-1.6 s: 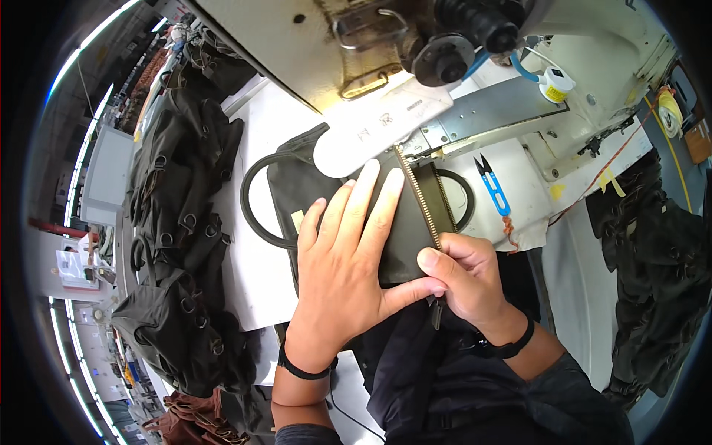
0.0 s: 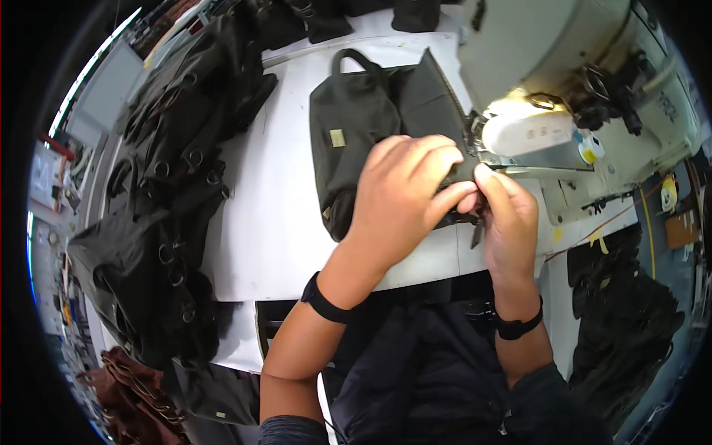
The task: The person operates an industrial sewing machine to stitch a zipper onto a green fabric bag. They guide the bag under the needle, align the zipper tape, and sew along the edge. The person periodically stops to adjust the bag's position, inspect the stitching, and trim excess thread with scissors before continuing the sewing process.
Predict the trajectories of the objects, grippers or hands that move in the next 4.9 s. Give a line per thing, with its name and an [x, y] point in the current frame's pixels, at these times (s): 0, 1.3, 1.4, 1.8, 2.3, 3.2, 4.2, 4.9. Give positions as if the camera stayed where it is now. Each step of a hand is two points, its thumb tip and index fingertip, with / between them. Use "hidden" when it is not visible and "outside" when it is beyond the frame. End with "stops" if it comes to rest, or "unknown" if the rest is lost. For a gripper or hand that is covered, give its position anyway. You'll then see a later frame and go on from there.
green fabric bag with zipper: [373, 122] [371, 127] [369, 126] [371, 124] [369, 123] [414, 248] [405, 263] [437, 276]
left hand: [464, 189]/[453, 159] [440, 163]/[452, 154] [440, 163]/[451, 155] [438, 157]/[446, 149] [438, 162]/[445, 148] [420, 169]/[423, 133] [420, 180]/[395, 176] [430, 194]/[429, 180]
right hand: [481, 171]/[465, 186] [469, 166]/[450, 177] [467, 171]/[451, 180] [470, 166]/[454, 185] [470, 164]/[455, 187] [492, 174]/[487, 158] [478, 211]/[466, 189] [480, 203]/[464, 195]

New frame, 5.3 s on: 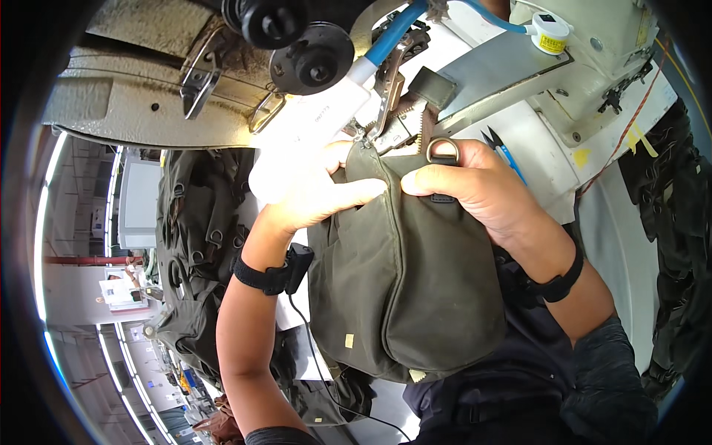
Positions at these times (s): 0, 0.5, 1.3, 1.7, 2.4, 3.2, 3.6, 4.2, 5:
green fabric bag with zipper: [403, 267] [413, 256] [418, 239] [429, 233] [358, 218] [292, 209] [303, 217] [302, 210] [307, 198]
left hand: [382, 188]/[380, 168] [386, 172]/[385, 109] [385, 172]/[387, 95] [382, 168]/[381, 96] [339, 309]/[329, 211] [401, 226]/[360, 164] [420, 199]/[393, 165] [413, 185]/[397, 155] [390, 211]/[377, 179]
right hand: [409, 181]/[402, 178] [416, 128]/[442, 114] [415, 121]/[418, 106] [404, 112]/[413, 94] [391, 218]/[390, 183] [408, 204]/[460, 206] [423, 133]/[440, 134] [424, 122]/[427, 99] [407, 205]/[393, 192]

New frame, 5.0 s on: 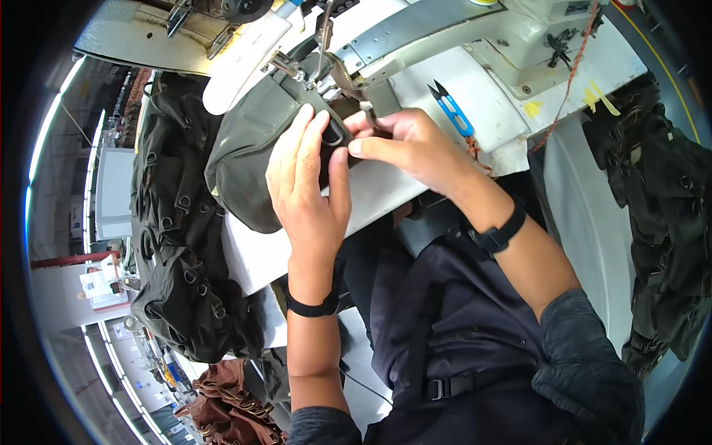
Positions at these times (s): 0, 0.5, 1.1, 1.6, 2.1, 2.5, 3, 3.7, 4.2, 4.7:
green fabric bag with zipper: [261, 139] [257, 158] [252, 157] [244, 153] [247, 145] [260, 145] [256, 144] [248, 138] [237, 133] [235, 120]
left hand: [338, 151]/[323, 117] [340, 151]/[313, 119] [331, 130]/[312, 121] [315, 111]/[310, 111] [311, 103]/[298, 96] [359, 158]/[334, 119] [352, 148]/[318, 108] [348, 141]/[319, 105] [330, 141]/[321, 105] [326, 138]/[313, 98]
right hand: [353, 144]/[341, 136] [352, 149]/[339, 133] [348, 121]/[328, 115] [339, 108]/[328, 109] [354, 128]/[347, 117] [355, 135]/[346, 135] [332, 112]/[338, 126] [345, 100]/[337, 114] [351, 85]/[349, 109] [352, 83]/[359, 93]

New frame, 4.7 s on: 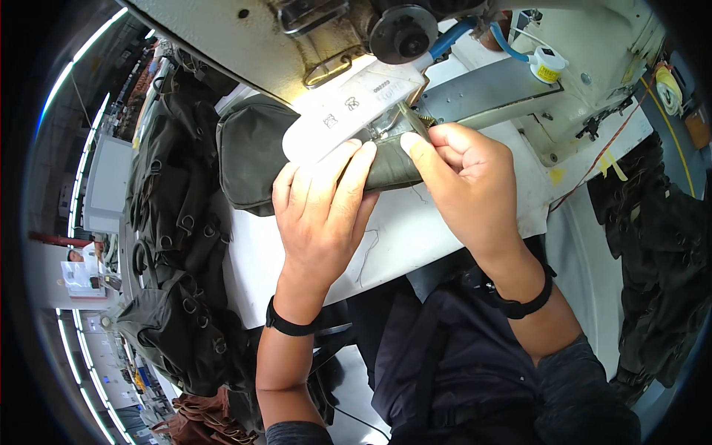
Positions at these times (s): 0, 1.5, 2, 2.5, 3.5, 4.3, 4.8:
green fabric bag with zipper: [273, 156] [287, 149] [283, 146] [278, 130] [292, 143] [288, 153] [291, 139]
left hand: [367, 190]/[368, 150] [367, 180]/[378, 156] [363, 181]/[373, 156] [348, 175]/[367, 153] [369, 187]/[370, 153] [365, 184]/[377, 153] [371, 196]/[379, 157]
right hand: [411, 142]/[413, 152] [404, 115]/[406, 131] [404, 117]/[390, 114] [425, 97]/[415, 111] [410, 143]/[406, 135] unknown

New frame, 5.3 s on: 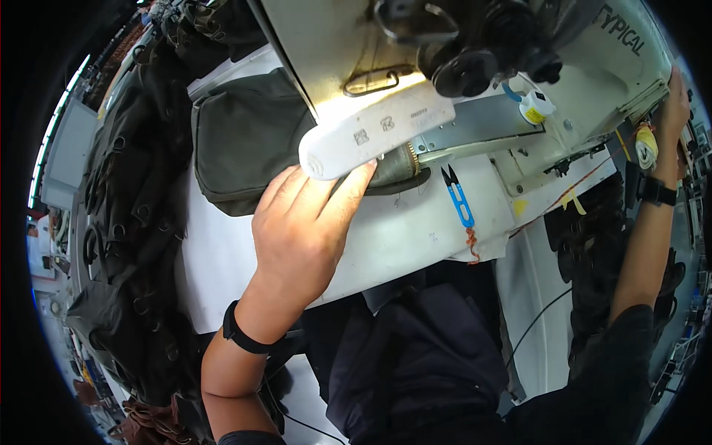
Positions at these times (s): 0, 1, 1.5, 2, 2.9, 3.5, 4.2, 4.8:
green fabric bag with zipper: [273, 139] [265, 143] [244, 154] [350, 165] [378, 144] [348, 143] [359, 144] [360, 149]
left hand: [344, 195]/[369, 163] [340, 191]/[366, 164] [340, 188]/[364, 165] [384, 217]/[317, 125] [338, 187]/[334, 139] [344, 197]/[346, 173] [359, 191]/[355, 156] [341, 162]/[337, 152]

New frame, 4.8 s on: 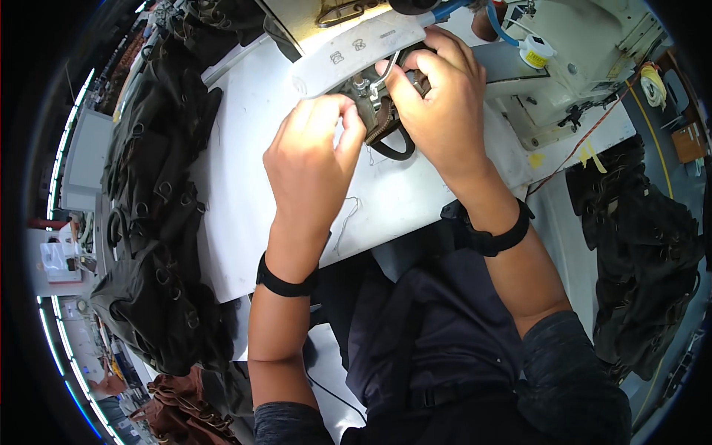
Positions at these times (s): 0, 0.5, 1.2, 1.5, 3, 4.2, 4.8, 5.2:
green fabric bag with zipper: [365, 100] [361, 106] [362, 110] [359, 105] [373, 72] [376, 61] stops
white sewing machine lamp: [355, 52] [356, 51] [360, 51] [347, 58] [333, 45] stops
left hand: [347, 114]/[342, 105] [288, 92]/[309, 85] [294, 73]/[315, 79] [289, 53]/[308, 56] [347, 112]/[332, 102] [326, 113]/[313, 94] [332, 130]/[310, 108] [328, 130]/[308, 107]
right hand: [383, 70]/[405, 75] [383, 71]/[405, 76] [385, 72]/[407, 78] [384, 72]/[406, 77] [409, 62]/[411, 57] [366, 124]/[363, 134] [355, 124]/[361, 131] [370, 124]/[385, 129]

